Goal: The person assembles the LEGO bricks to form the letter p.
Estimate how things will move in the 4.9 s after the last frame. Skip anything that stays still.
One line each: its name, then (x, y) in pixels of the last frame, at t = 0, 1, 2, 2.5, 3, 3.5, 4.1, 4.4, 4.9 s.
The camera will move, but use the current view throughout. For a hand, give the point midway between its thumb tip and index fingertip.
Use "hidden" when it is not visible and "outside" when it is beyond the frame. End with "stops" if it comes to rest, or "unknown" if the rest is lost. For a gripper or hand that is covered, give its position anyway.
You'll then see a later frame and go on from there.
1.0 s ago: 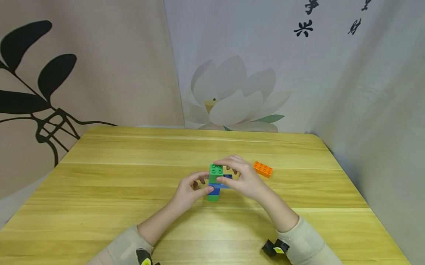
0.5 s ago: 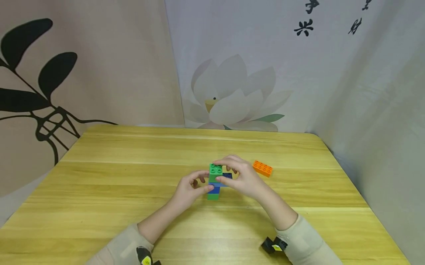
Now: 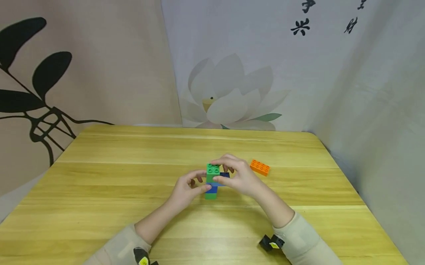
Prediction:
right hand: (207, 172) (209, 170) (231, 170) (238, 168) stops

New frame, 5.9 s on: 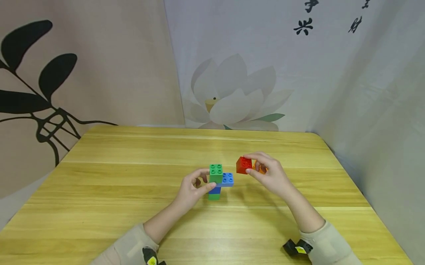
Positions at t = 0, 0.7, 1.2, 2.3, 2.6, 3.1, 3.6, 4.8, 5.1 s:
red square LEGO brick: (244, 166) (238, 167) (235, 171) stops
right hand: (241, 164) (236, 166) (232, 170) (229, 172) stops

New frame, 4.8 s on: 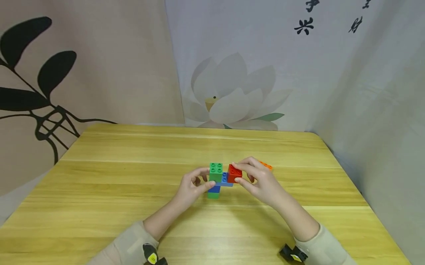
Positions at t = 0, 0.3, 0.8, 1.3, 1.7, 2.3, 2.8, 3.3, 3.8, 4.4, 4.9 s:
orange rectangular LEGO brick: (266, 166) (266, 166) (266, 166) (266, 166) (266, 166) (266, 166) (263, 166) (264, 166) (264, 165) (264, 158) (263, 154)
right hand: (229, 173) (229, 172) (234, 167) (250, 156) (253, 156) (257, 161) (257, 165) (258, 165) (257, 163) (257, 157) (256, 153)

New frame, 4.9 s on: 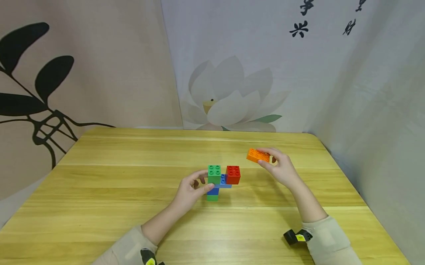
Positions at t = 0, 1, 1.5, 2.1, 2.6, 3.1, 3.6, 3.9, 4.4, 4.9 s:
orange rectangular LEGO brick: (258, 156) (249, 155) (239, 158) (230, 161) (225, 164) (223, 166) stops
right hand: (253, 155) (245, 154) (235, 157) (224, 160) (219, 163) (216, 165) stops

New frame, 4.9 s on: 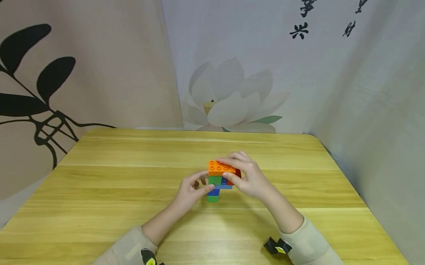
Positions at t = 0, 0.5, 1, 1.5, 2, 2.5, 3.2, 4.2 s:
right hand: (215, 168) (215, 167) (215, 168) (215, 168) (214, 172) (216, 173) (216, 173) (227, 174)

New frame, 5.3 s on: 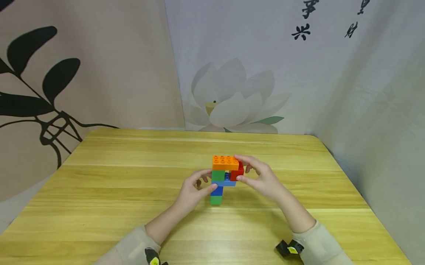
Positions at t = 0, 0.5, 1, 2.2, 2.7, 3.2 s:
red square LEGO brick: (237, 172) (239, 165) (239, 162) (234, 163) (234, 166) (234, 168)
orange rectangular LEGO brick: (226, 163) (229, 155) (228, 152) (224, 155) (224, 158) (224, 160)
left hand: (212, 178) (215, 171) stops
right hand: (232, 168) (235, 160) (234, 155) (230, 157) (229, 160) (229, 162)

